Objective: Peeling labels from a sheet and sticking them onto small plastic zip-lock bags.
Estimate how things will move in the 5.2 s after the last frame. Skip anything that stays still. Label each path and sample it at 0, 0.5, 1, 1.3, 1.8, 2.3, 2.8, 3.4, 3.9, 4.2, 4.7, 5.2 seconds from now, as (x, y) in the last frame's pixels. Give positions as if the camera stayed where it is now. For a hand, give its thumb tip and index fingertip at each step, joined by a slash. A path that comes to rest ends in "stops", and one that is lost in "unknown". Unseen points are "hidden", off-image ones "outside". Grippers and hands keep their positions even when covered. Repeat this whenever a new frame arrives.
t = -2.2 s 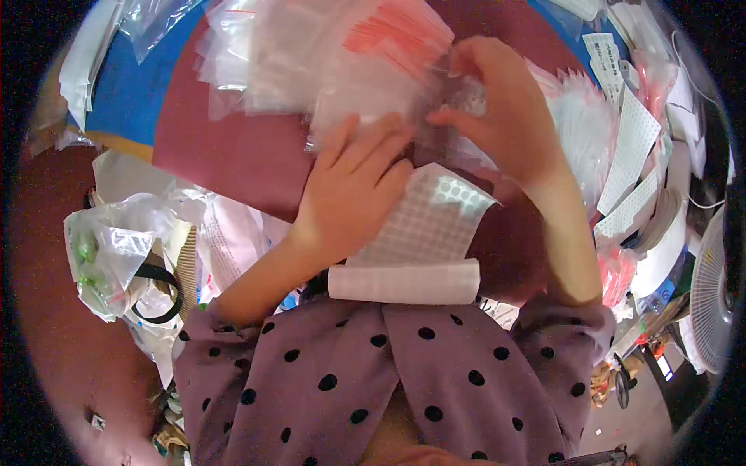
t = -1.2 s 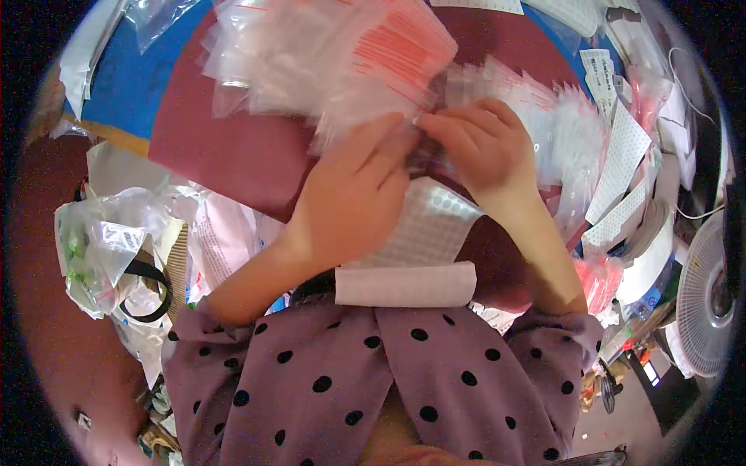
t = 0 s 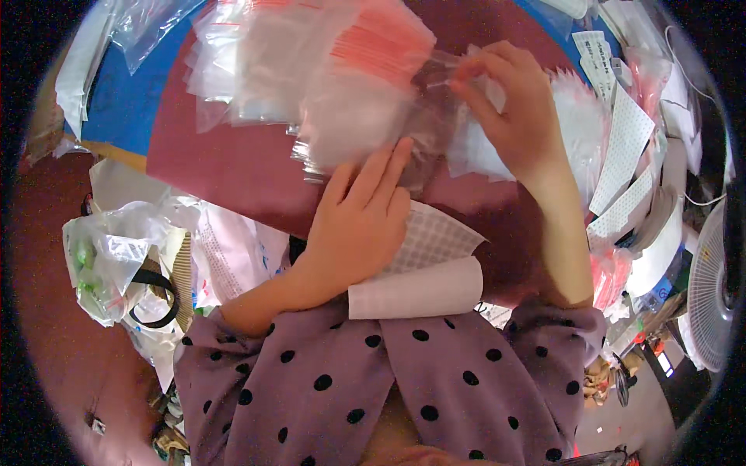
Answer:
curled white label backing sheet: (422, 266) (415, 264) (435, 240) (449, 254) (455, 268) (509, 259) (415, 361) (387, 349) hidden hidden hidden hidden
left hand: (393, 210)/(383, 205) (360, 222)/(352, 216) (387, 183)/(381, 172) (408, 211)/(405, 197) (409, 217)/(424, 201) (379, 263)/(380, 248) (234, 260)/(251, 189) (202, 230)/(204, 215) (68, 102)/(61, 118) (114, 54)/(96, 50) unknown
right hand: (444, 99)/(461, 75) (432, 83)/(448, 47) (499, 124)/(499, 112) (491, 121)/(496, 90) (487, 146)/(504, 103) (601, 221)/(603, 214) (548, 278)/(561, 257) (573, 241)/(571, 230) (613, 197)/(605, 222) (607, 185)/(603, 171) (549, 181)/(547, 178) (535, 182)/(535, 179)

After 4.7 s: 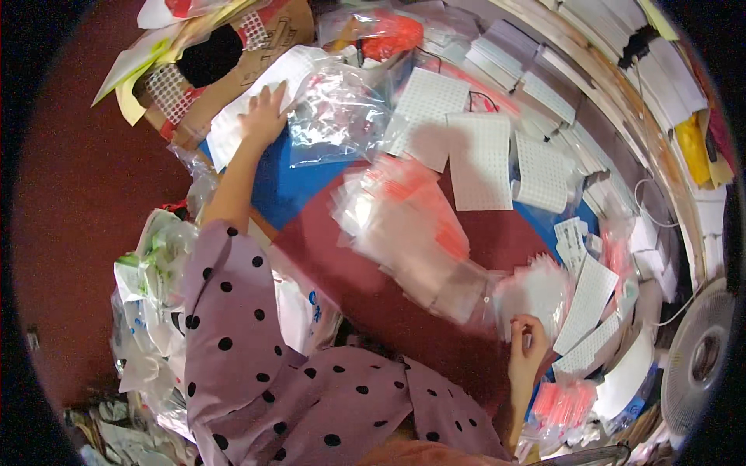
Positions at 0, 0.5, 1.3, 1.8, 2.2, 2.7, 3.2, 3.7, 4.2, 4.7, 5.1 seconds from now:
white sheet of round size labels: (480, 161) (480, 161) (479, 157) (483, 157) (510, 241) (495, 400) (500, 373) (488, 370) (470, 372) (466, 358) (471, 362)
stack of labelled zip-lock bags: (533, 297) (533, 297) (533, 297) (533, 297) (533, 297) (533, 297) (533, 297) (533, 297) (523, 294) (522, 293) (514, 298)
left hand: (292, 108)/(284, 84) (307, 94)/(297, 69) (268, 127)/(262, 107) (370, 178)/(376, 165) (476, 230)/(477, 203) (509, 363)/(525, 335) (495, 348)/(499, 343) (481, 353)/(485, 349) (454, 345)/(478, 334) (451, 329)/(471, 315) (456, 336)/(471, 327)
right hand: (517, 324)/(517, 323) (509, 325)/(509, 324) (473, 197)/(498, 196) (503, 175)/(516, 176) (528, 285)/(553, 273) (513, 378)/(524, 364) (516, 363)/(519, 359) (533, 352)/(539, 343) (548, 308)/(558, 294) (547, 289)/(564, 263) (516, 300)/(531, 264)

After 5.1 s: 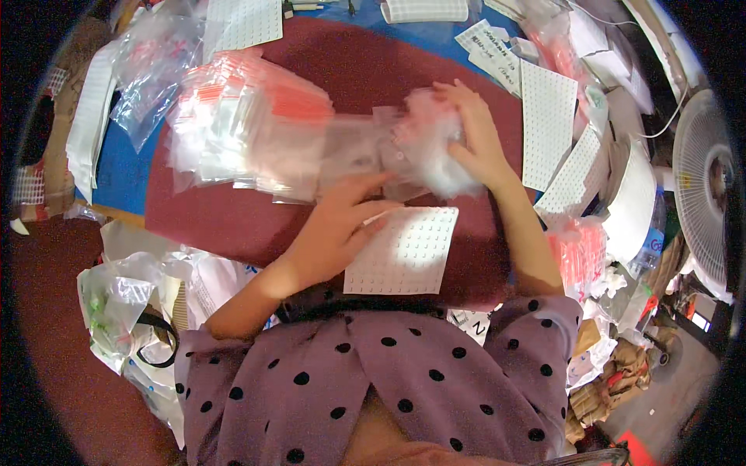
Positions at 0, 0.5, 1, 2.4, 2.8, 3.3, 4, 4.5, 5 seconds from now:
white sheet of round size labels: (402, 249) (376, 247) (381, 268) (383, 293) (412, 290) (422, 292) (421, 292) (414, 288) (407, 300)
stack of labelled zip-lock bags: (437, 140) (383, 143) (394, 167) (386, 173) stops
small clear zip-lock bag: hidden hidden hidden (437, 207) (444, 209) (454, 210) (487, 209) (507, 209) (507, 209)
left hand: (376, 220)/(391, 199) (364, 210)/(385, 189) (361, 246)/(382, 231) (372, 268)/(378, 255) (409, 267)/(426, 244) (412, 268)/(429, 246) (412, 263)/(428, 244) (409, 262)/(420, 256) (403, 262)/(415, 267)
right hand: (443, 142)/(441, 90) (382, 165)/(411, 108) (434, 188)/(451, 132) (446, 269)/(443, 255) (464, 193)/(466, 165) (458, 190)/(464, 168) (451, 208)/(463, 199) (436, 261)/(428, 248) (430, 285)/(418, 269)

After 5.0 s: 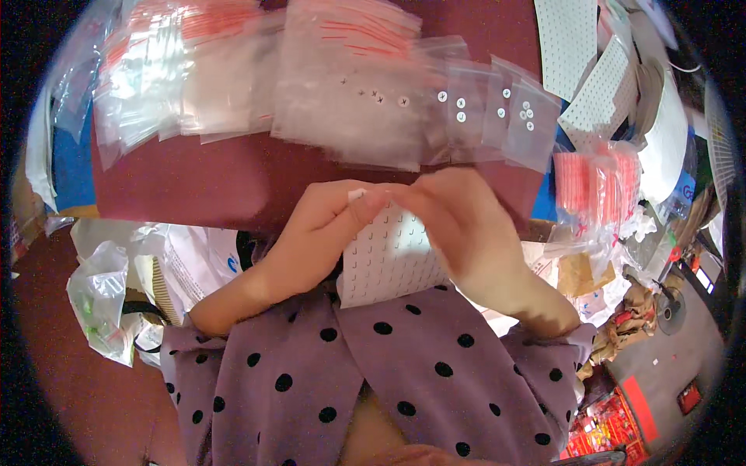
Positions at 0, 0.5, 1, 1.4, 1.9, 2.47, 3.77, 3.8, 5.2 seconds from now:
white sheet of round size labels: (394, 248) (419, 236) (418, 242) (418, 237) (402, 257) (413, 228) (393, 228) (388, 225) (408, 225)
left hand: (382, 195)/(403, 200) (390, 210)/(415, 165) (393, 209)/(408, 170) (381, 210)/(396, 181) (373, 218)/(395, 204) (374, 190)/(402, 158) (383, 194)/(392, 175) (381, 189)/(389, 172) (390, 190)/(413, 157)
right hand: (426, 225)/(405, 203) (464, 99)/(459, 73) (429, 118)/(429, 86) (433, 107)/(443, 89) (403, 219)/(393, 199) (427, 111)/(430, 91) (445, 185)/(443, 169) (451, 178)/(448, 159) (437, 104)/(422, 63)

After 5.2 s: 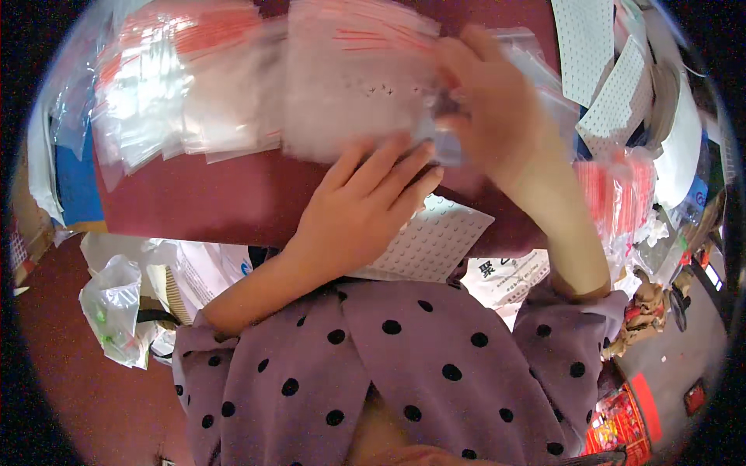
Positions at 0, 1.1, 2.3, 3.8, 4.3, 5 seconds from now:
white sheet of round size labels: (422, 239) (435, 235) (457, 233) (444, 231) (447, 234) (414, 254)
left hand: (404, 202)/(427, 169) (402, 212)/(426, 183) (424, 202)/(439, 177) (405, 203)/(427, 172) (407, 225)/(422, 194) (392, 193)/(409, 191)
right hand: (451, 114)/(435, 71) (464, 106)/(468, 97) (481, 123)/(485, 105) (467, 110)/(486, 56) (477, 114)/(481, 91) (438, 208)/(430, 186)

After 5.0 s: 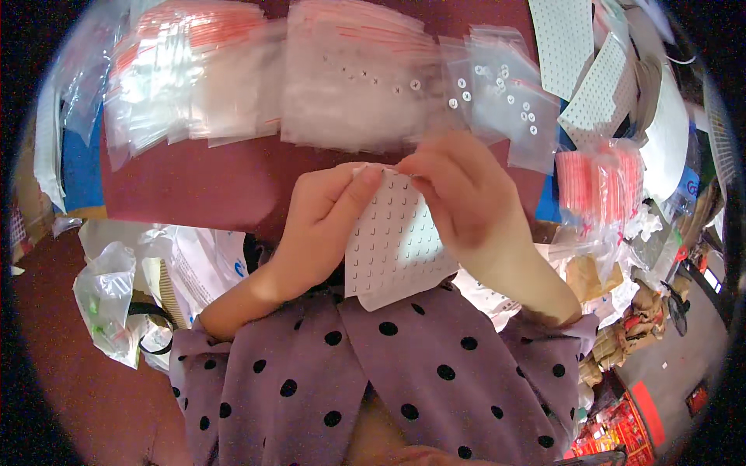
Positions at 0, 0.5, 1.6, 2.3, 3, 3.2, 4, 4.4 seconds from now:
white sheet of round size labels: (400, 236) (395, 237) (431, 222) (403, 224) (403, 258) (399, 252) (427, 211) (424, 199)
left hand: (378, 176)/(396, 179) (367, 169)/(396, 176) (398, 195)/(424, 159) (378, 196)/(388, 174) (370, 196)/(377, 226) (365, 200)/(374, 213) (392, 179)/(413, 142) (376, 191)/(386, 160)
right hand: (423, 193)/(413, 169) (430, 202)/(405, 183) (413, 109)/(415, 73) (421, 144)/(421, 114) (418, 219)/(389, 193) (415, 206)/(388, 189) (425, 97)/(449, 78) (448, 187)/(460, 150)

